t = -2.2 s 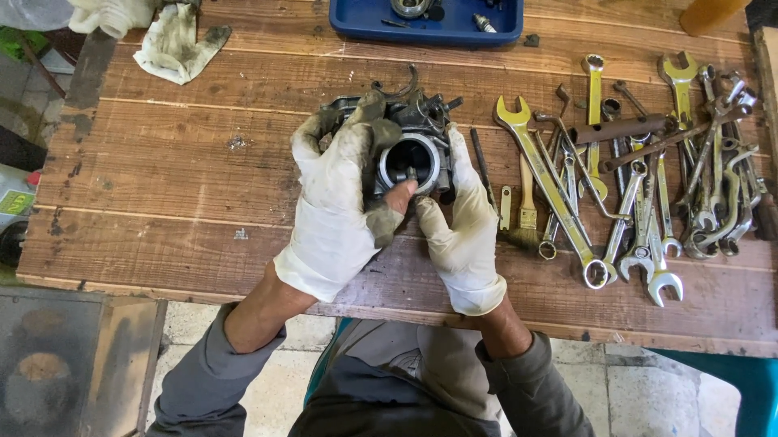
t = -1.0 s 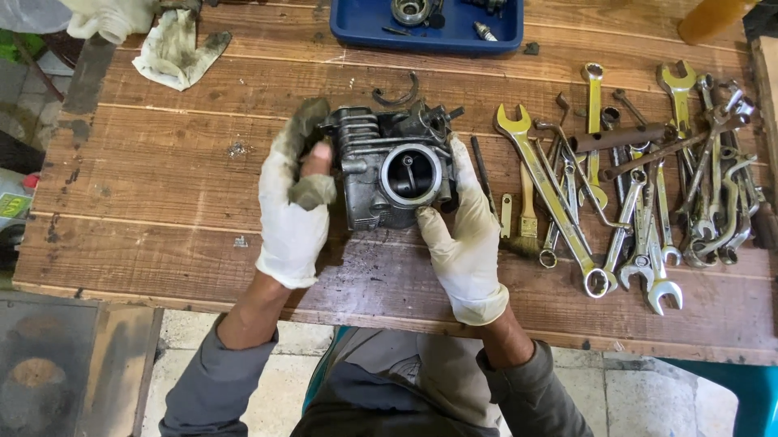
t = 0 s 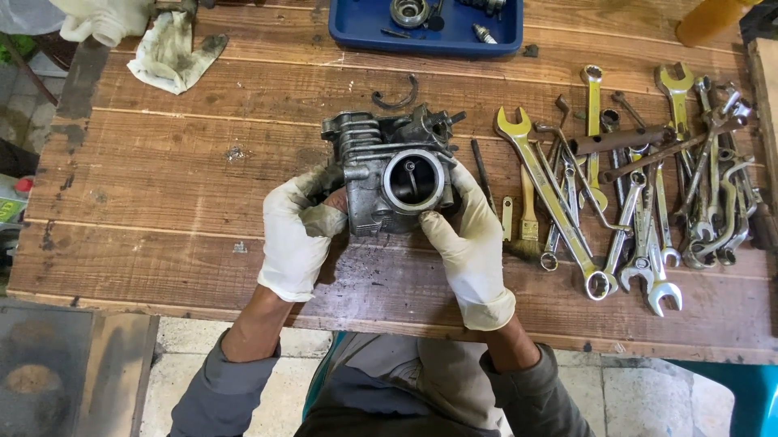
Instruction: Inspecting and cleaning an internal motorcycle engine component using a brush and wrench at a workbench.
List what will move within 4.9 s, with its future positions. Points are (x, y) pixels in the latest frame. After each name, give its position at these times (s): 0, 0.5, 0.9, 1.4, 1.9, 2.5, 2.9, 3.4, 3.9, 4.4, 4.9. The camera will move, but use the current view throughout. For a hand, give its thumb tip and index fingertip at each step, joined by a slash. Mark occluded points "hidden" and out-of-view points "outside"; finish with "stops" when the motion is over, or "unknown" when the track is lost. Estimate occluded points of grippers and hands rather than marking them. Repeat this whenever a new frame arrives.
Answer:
grey metal engine cylinder head: (394, 171) (386, 173) (383, 174) (381, 174) (384, 175) (383, 175) stops
left hand: (361, 183)/(336, 155) (317, 162)/(309, 152) (325, 179)/(296, 147) (329, 162)/(324, 119) (330, 167)/(329, 130) (329, 169)/(327, 127) (325, 172)/(325, 133) (320, 171)/(323, 125) (323, 171)/(327, 135) (317, 175)/(321, 121) (324, 177)/(321, 132)
right hand: (409, 207)/(441, 151) (451, 188)/(471, 134) (413, 196)/(426, 139) (414, 197)/(392, 161) (415, 203)/(395, 162) (420, 199)/(399, 162) (426, 200)/(407, 182) (424, 200)/(401, 175) (408, 199)/(384, 167) (426, 215)/(400, 198) (418, 207)/(401, 152)

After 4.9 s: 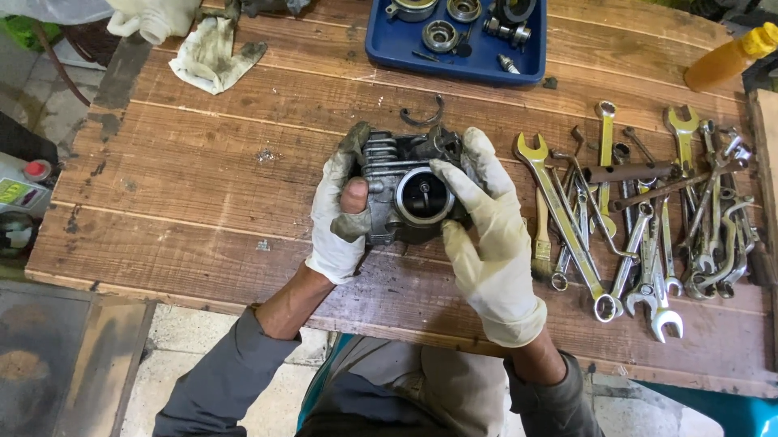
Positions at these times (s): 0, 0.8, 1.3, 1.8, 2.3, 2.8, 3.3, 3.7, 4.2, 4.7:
grey metal engine cylinder head: (413, 187) (410, 186) (415, 184) (421, 181) (423, 183) (429, 182) (428, 185) (426, 184) (424, 165) (423, 146)
left hand: (360, 183)/(356, 141) (357, 182)/(356, 143) (370, 191)/(336, 147) (404, 186)/(402, 140) (431, 187)/(414, 150) (431, 179)/(412, 142) (438, 184)/(410, 147) (434, 177)/(411, 145) (440, 116)/(428, 118) (439, 104)/(414, 112)
right hand: (452, 217)/(441, 166) (449, 236)/(426, 218) (453, 240)/(489, 156) (445, 239)/(463, 137) (450, 238)/(481, 163) (455, 233)/(480, 165) (461, 232)/(480, 169) (462, 224)/(479, 166) (455, 205)/(472, 153) (460, 189)/(473, 138)

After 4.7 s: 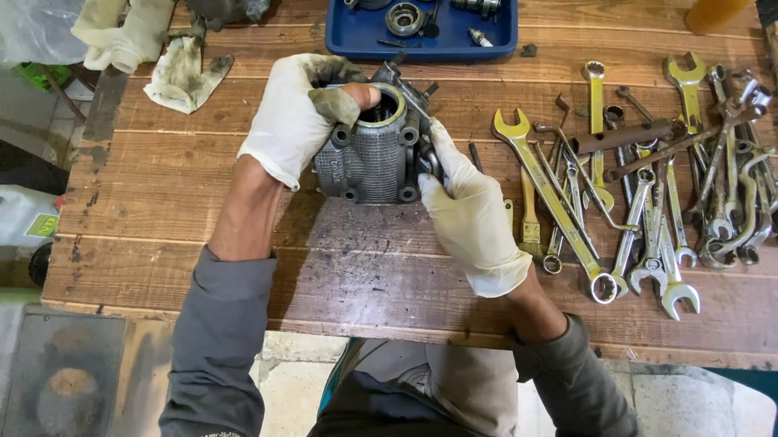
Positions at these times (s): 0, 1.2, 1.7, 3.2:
left hand: (381, 93)/(352, 105) (380, 96)/(360, 98) (378, 94)/(356, 93) (380, 109)/(363, 95)

